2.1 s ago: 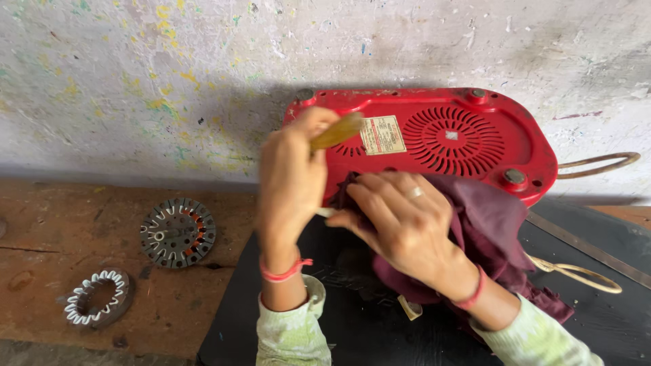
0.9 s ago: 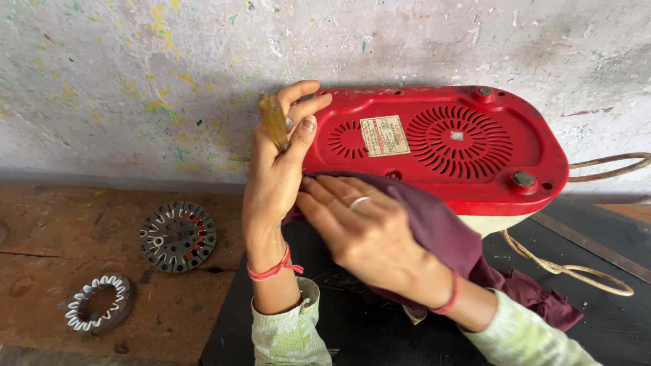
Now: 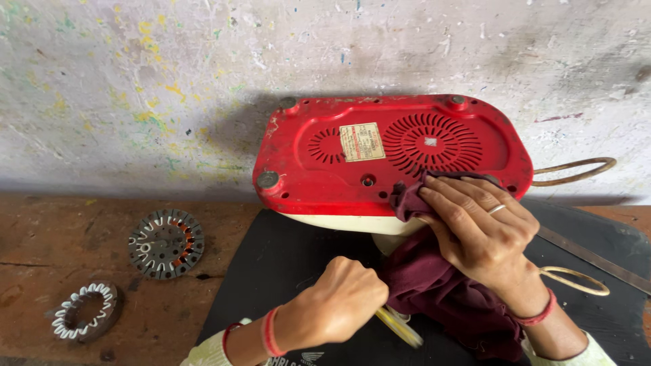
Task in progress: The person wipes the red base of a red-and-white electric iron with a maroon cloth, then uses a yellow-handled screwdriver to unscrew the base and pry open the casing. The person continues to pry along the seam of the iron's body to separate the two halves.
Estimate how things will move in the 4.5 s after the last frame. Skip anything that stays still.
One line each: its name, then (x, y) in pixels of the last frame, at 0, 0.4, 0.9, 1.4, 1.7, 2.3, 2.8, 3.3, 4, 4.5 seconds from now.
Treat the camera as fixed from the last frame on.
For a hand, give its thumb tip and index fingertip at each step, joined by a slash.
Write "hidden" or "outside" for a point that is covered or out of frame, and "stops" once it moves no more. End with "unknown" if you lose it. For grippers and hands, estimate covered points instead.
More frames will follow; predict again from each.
maroon cloth: (432, 277) (450, 277) (452, 268) (461, 257) (454, 239) (452, 231) (430, 236) (342, 215) (395, 276) (435, 255)
yellow-handled screwdriver: (392, 321) (387, 322) (374, 319) stops
left hand: (352, 302)/(354, 303) (363, 298)/(369, 287) (369, 251)/(369, 234) (348, 208)/(346, 181) (352, 212)/(349, 178) (385, 207)/(381, 165) (401, 218)/(363, 159) (215, 132)/(241, 115) (410, 218)/(388, 215) (434, 239)/(414, 192)
right hand: (424, 205)/(428, 187) (435, 174)/(435, 160) (386, 213)/(368, 163) (357, 189)/(331, 156) (361, 144)/(345, 120) (467, 164)/(463, 156) (420, 164)/(398, 118) (425, 169)/(428, 133) (431, 194)/(447, 170) (470, 188)/(496, 170)

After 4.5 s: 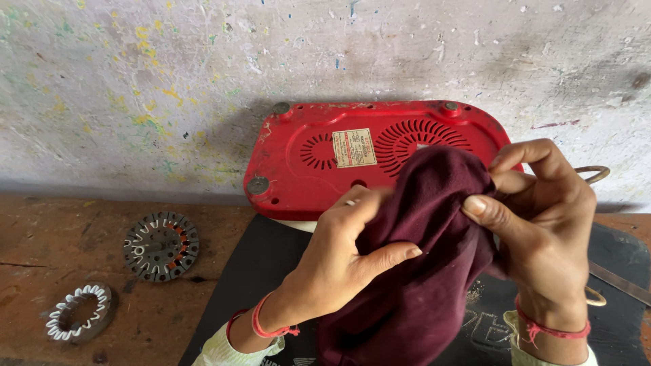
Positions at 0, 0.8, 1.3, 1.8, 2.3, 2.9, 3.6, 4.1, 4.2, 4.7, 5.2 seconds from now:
maroon cloth: (422, 264) (405, 284) (444, 271) (498, 215) (477, 237) (461, 192) (450, 214) (441, 214) (422, 216) (414, 224) (467, 213)
left hand: (419, 249)/(402, 200) (395, 266)/(390, 213) (415, 223)/(394, 185) (415, 226)/(398, 188) (419, 233)/(404, 190) (423, 233)/(403, 192) (422, 232)/(401, 200) (426, 237)/(407, 200) (425, 236)/(408, 200) (427, 236)/(403, 205) (427, 232)/(402, 196)
right hand: (458, 197)/(484, 179) (415, 218)/(449, 159) (414, 173)/(413, 146) (552, 91)/(556, 71) (396, 154)/(378, 146) (334, 106)/(319, 104) (270, 163)/(244, 169) (314, 183)/(279, 202) (317, 193)/(293, 215) (308, 206)/(294, 227) (349, 136)/(310, 146)

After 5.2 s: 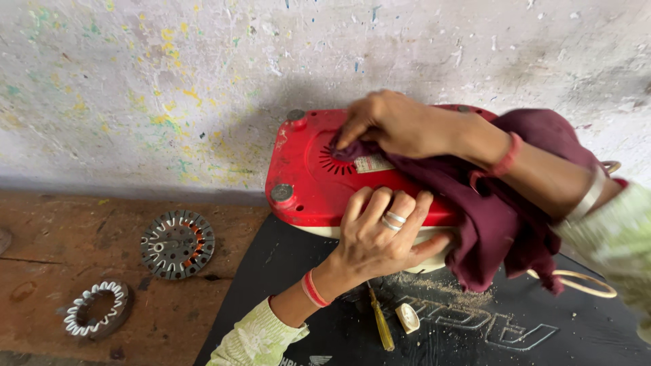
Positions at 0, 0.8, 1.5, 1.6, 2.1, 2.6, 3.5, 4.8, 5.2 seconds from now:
maroon cloth: (503, 208) (545, 321) (511, 279) stops
yellow-handled screwdriver: (379, 318) (379, 318) (368, 295) (367, 292) (360, 278) (362, 276) (552, 123) (489, 108) (487, 110)
left hand: (447, 231)/(422, 196) (441, 264)/(410, 258) (420, 295)/(418, 278) (409, 299)/(408, 284) (392, 285)/(390, 274) (388, 269)/(386, 264) (388, 171)/(382, 165) (394, 179)/(385, 165) (394, 179)/(385, 167)
right hand: (370, 138)/(332, 147) (507, 291)/(495, 258) (368, 312)/(361, 293) (369, 310)/(356, 294) (370, 291)/(351, 278) (369, 286)/(365, 271) (524, 125)/(527, 126) (486, 108)/(485, 101) (485, 115)/(482, 106)

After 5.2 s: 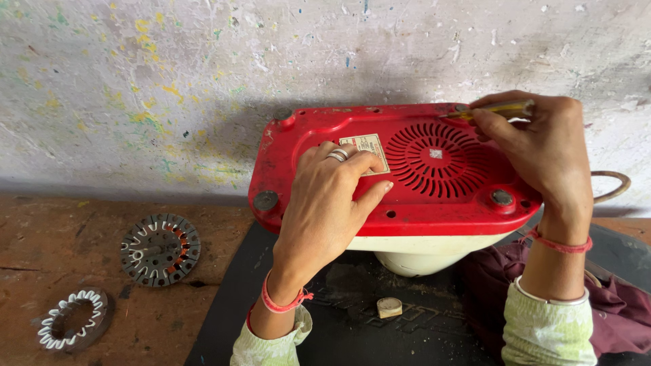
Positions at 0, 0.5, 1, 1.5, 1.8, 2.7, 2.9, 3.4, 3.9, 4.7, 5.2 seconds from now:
yellow-handled screwdriver: (488, 111) (494, 115) (520, 116) (483, 118) (483, 122) (468, 128) (476, 125) (499, 119) (556, 131) (477, 197) (491, 197)
left hand: (387, 185)/(377, 171) (388, 187)/(376, 172) (388, 185)/(377, 172) (381, 181)/(371, 177) (386, 183)/(374, 175) (383, 182)/(375, 167) (385, 183)/(377, 167) (385, 186)/(376, 171) (384, 185)/(375, 173) (393, 243)/(399, 209) (393, 245)/(405, 214)
right hand: (484, 114)/(481, 104) (490, 113)/(488, 106) (524, 111)/(516, 110) (476, 121)/(474, 107) (474, 126)/(471, 111) (461, 136)/(454, 117) (469, 131)/(463, 116) (482, 119)/(482, 109) (558, 102)/(538, 110) (479, 188)/(464, 192) (490, 181)/(472, 191)

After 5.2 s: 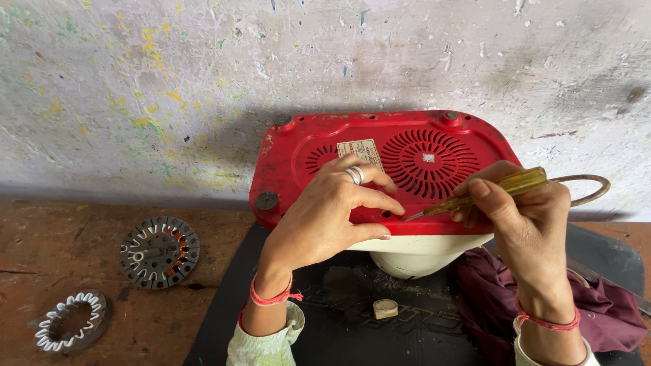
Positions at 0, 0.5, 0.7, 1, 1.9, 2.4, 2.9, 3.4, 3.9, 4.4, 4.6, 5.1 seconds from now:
yellow-handled screwdriver: (478, 196) (475, 198) (479, 198) (472, 202) (474, 203) (480, 201) (485, 201) (508, 189) (523, 190) stops
right hand: (477, 181)/(461, 191) (475, 188)/(459, 196) (476, 187)/(461, 193) (472, 192)/(458, 196) (475, 193)/(458, 198) (479, 187)/(462, 194) (483, 187)/(468, 194) (513, 173)/(495, 188) (522, 172)/(504, 181) (515, 172)/(498, 186) (512, 174)/(497, 185) (518, 171)/(501, 183)

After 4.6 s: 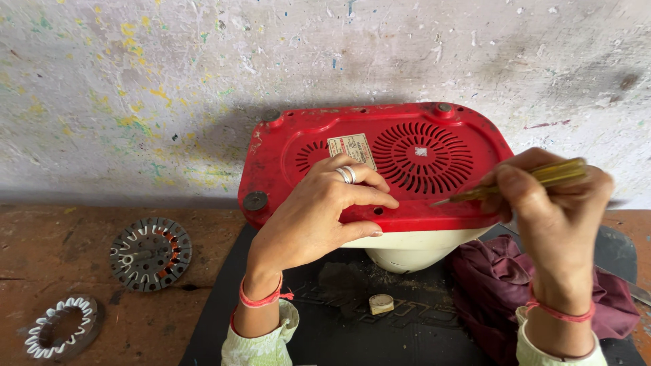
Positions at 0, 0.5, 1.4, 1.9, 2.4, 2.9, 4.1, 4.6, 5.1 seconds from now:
yellow-handled screwdriver: (511, 185) (514, 182) (534, 182) (553, 181) (548, 180) (543, 179) (588, 169) (547, 250) (568, 237)
left hand: (378, 237)/(391, 208) (378, 236)/(391, 208) (377, 235)/(391, 208) (378, 235)/(390, 208) (378, 236)/(390, 208) (379, 237)/(390, 208) (429, 239)/(442, 206) (434, 231)/(443, 205) (434, 231)/(443, 206)
right hand: (507, 166)/(491, 178) (512, 164)/(495, 176) (534, 164)/(513, 180) (550, 163)/(528, 178) (545, 163)/(526, 173) (542, 161)/(521, 177) (592, 147)/(560, 170) (571, 252)/(556, 233) (602, 220)/(578, 227)

